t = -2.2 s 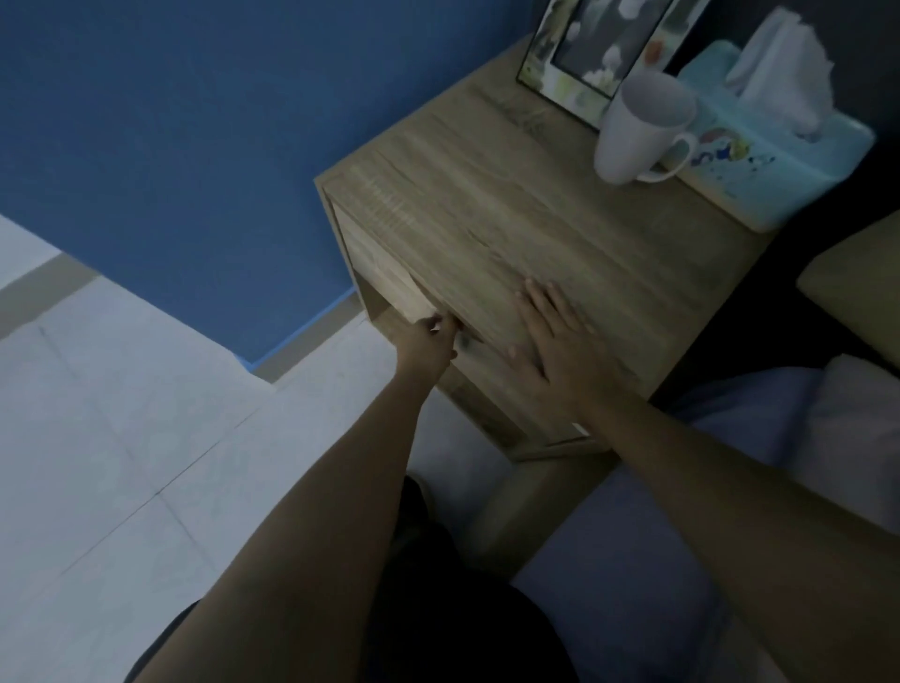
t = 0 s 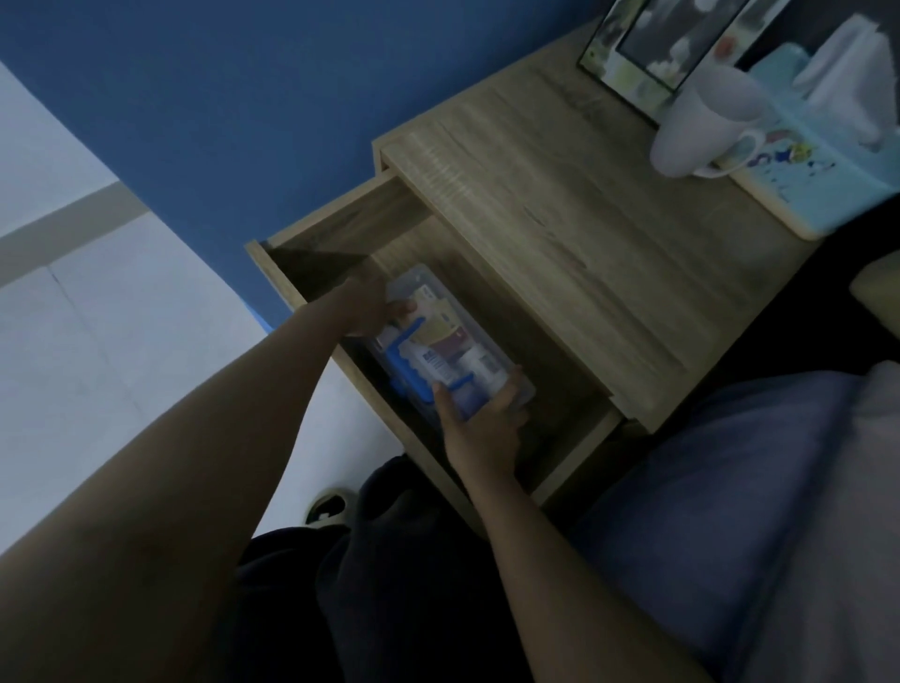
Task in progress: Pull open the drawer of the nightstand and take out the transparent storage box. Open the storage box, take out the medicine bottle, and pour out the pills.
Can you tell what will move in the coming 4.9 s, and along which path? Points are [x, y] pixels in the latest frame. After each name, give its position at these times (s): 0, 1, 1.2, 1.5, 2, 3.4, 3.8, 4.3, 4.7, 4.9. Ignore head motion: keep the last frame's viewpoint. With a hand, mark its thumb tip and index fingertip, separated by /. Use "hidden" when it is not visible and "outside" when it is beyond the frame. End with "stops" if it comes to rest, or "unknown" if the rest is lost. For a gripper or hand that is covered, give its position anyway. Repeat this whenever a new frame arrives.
transparent storage box with blue handle: [440, 352] [574, 164] [597, 147] [593, 125] [586, 131] [584, 127] [610, 110] [579, 125] [587, 120] [587, 120]
left hand: [412, 303]/[385, 289] [431, 137]/[407, 145] [481, 144]/[453, 151] [493, 132]/[468, 138] [551, 183]/[545, 227] [458, 225]/[427, 149] [487, 190]/[459, 127] [490, 192]/[461, 130] [485, 193]/[455, 129] [492, 192]/[464, 130]
right hand: [433, 387]/[511, 359] [570, 183]/[669, 130] [597, 157]/[652, 114] [602, 139]/[646, 88] [602, 142]/[596, 98] [589, 172]/[590, 84] outside [610, 3]/outside [531, 89]/[525, 65] [510, 127]/[523, 114]

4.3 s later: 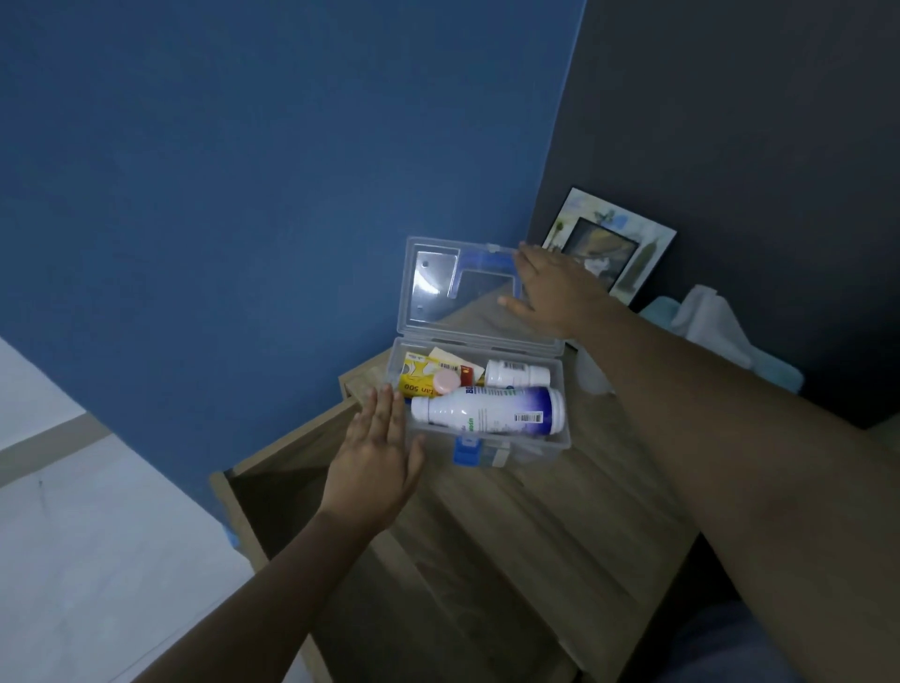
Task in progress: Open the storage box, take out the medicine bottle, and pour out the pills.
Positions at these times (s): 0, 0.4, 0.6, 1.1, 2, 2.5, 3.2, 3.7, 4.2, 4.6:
small clear pill bottle: [446, 384] [446, 384] [449, 384] [444, 381] [492, 446] [499, 445] [512, 436] [516, 438] [516, 431] [524, 434]
round pink bottle cap: [446, 380] [446, 380] [447, 380] [442, 379] [489, 439] [495, 438] [504, 430] [509, 430] [507, 425] [517, 429]
left hand: [420, 434]/[398, 384] [415, 435]/[392, 384] [421, 435]/[399, 384] [418, 438]/[397, 386] [475, 459]/[467, 396] [481, 457]/[488, 396] [499, 442]/[500, 405] [506, 437]/[507, 406] [516, 419]/[512, 431] [516, 437]/[511, 417]
right hand: [505, 297]/[517, 251] [454, 351]/[452, 330] [441, 375]/[454, 363] [435, 386]/[437, 364] [482, 432]/[470, 416] [514, 432]/[492, 409] [497, 460]/[492, 398] [499, 453]/[493, 407] [496, 436]/[503, 384] [506, 443]/[511, 394]

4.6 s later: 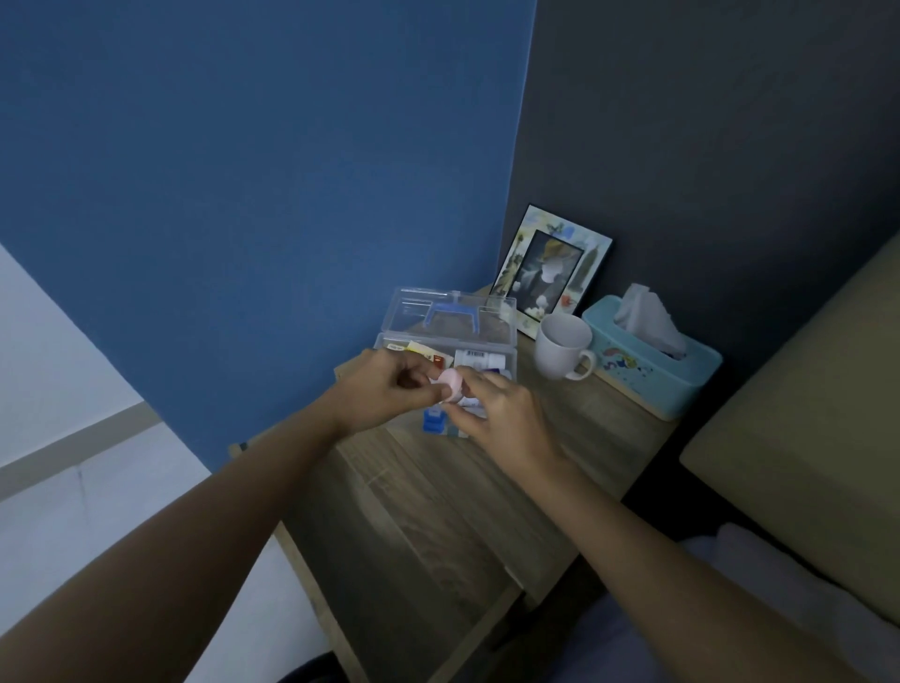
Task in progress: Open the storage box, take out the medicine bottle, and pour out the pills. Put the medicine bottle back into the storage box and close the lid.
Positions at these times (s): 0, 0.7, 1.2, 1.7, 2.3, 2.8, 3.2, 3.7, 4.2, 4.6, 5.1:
small clear pill bottle: [454, 387] [460, 400] [475, 402] [487, 408] [529, 490] [535, 493] stops
round pink bottle cap: [450, 384] [456, 397] [471, 399] [481, 405] [497, 486] [506, 488] stops
white mug: [561, 346] [561, 346] [561, 346] [561, 346] [561, 346] [561, 346] [561, 346] [561, 346] [560, 345] [573, 361] [566, 423]
left hand: [451, 391]/[450, 379] [465, 390]/[448, 403] [479, 389]/[468, 373] [491, 388]/[472, 411] [507, 489]/[501, 476] [514, 494]/[506, 467] [496, 478]/[494, 456] [488, 478]/[481, 449] stops
right hand: [447, 399]/[453, 365] [457, 406]/[461, 368] [474, 413]/[482, 375] [486, 425]/[497, 392] [521, 503]/[531, 487] [528, 512]/[539, 488] [537, 492]/[551, 479] [597, 358]/[599, 363] [604, 341]/[577, 353] [609, 368]/[593, 367] [606, 437]/[593, 443]

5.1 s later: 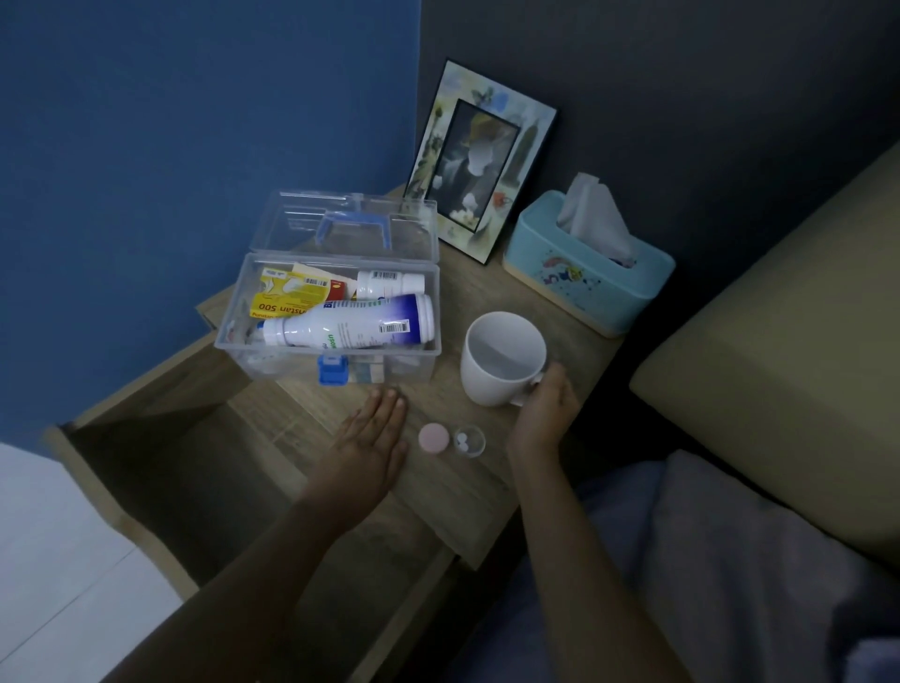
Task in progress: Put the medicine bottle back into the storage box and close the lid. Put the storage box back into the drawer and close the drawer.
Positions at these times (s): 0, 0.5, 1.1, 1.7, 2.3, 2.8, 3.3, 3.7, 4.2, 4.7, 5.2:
left hand: [405, 435]/[402, 387] [405, 438]/[400, 390] [302, 335]/[280, 284] [230, 302]/[235, 304] [231, 305]/[231, 296] [237, 340]/[254, 314] [215, 346]/[228, 347] [319, 374]/[323, 349] [319, 368]/[327, 367] [328, 378]/[330, 377] [232, 372]/[230, 369]
right hand: [549, 368]/[535, 379] [556, 367]/[528, 373] [500, 216]/[493, 223] [421, 202]/[425, 228] [440, 126]/[448, 168] [395, 311]/[393, 253] [392, 340]/[388, 278] [395, 339]/[359, 290] [348, 350]/[359, 293] [335, 357]/[362, 299] [331, 323]/[369, 298]

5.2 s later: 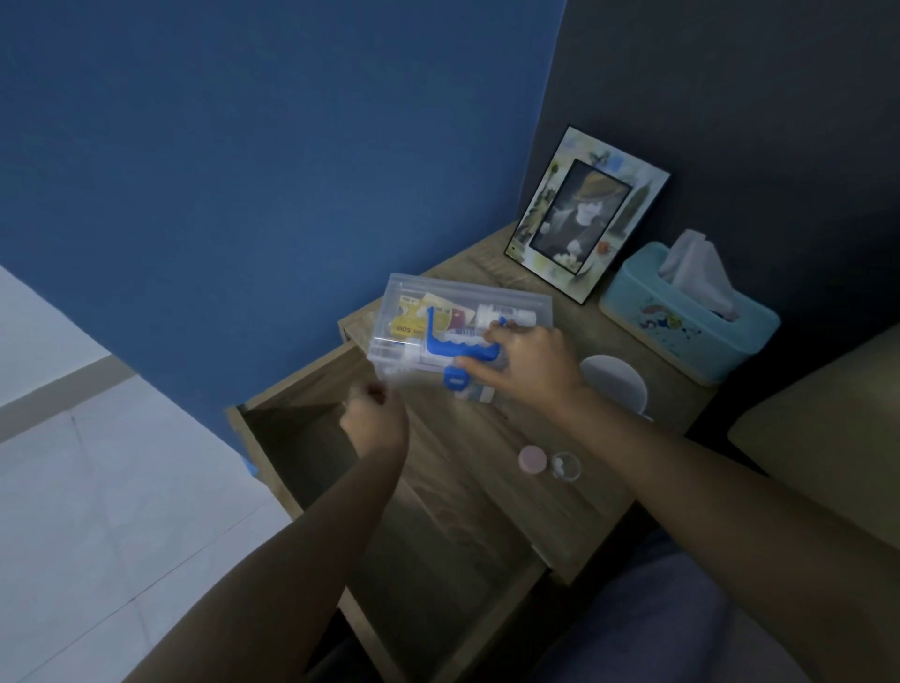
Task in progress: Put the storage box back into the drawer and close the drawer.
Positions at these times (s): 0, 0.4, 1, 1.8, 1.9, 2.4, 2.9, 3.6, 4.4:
wooden nightstand drawer: [391, 507] [391, 507] [391, 507] [391, 507] [391, 507] [391, 507] [387, 503] [403, 450] [413, 433]
transparent storage box with blue handle: [460, 337] [463, 337] [392, 364] [376, 483] [376, 483] [374, 485] [372, 484] [372, 484] hidden
left hand: [377, 381]/[373, 378] [396, 305]/[385, 337] [316, 303]/[304, 331] [320, 425]/[316, 429] [320, 427]/[316, 431] [315, 418]/[309, 415] [257, 414]/[257, 420] [315, 347]/[340, 365] [329, 345]/[345, 357]
right hand: [464, 350]/[492, 331] [497, 301]/[544, 297] [418, 365]/[494, 358] [391, 511]/[464, 496] [390, 511]/[458, 496] [384, 508]/[453, 484] [405, 434]/[453, 388] [405, 439]/[453, 391] [424, 435]/[454, 394]

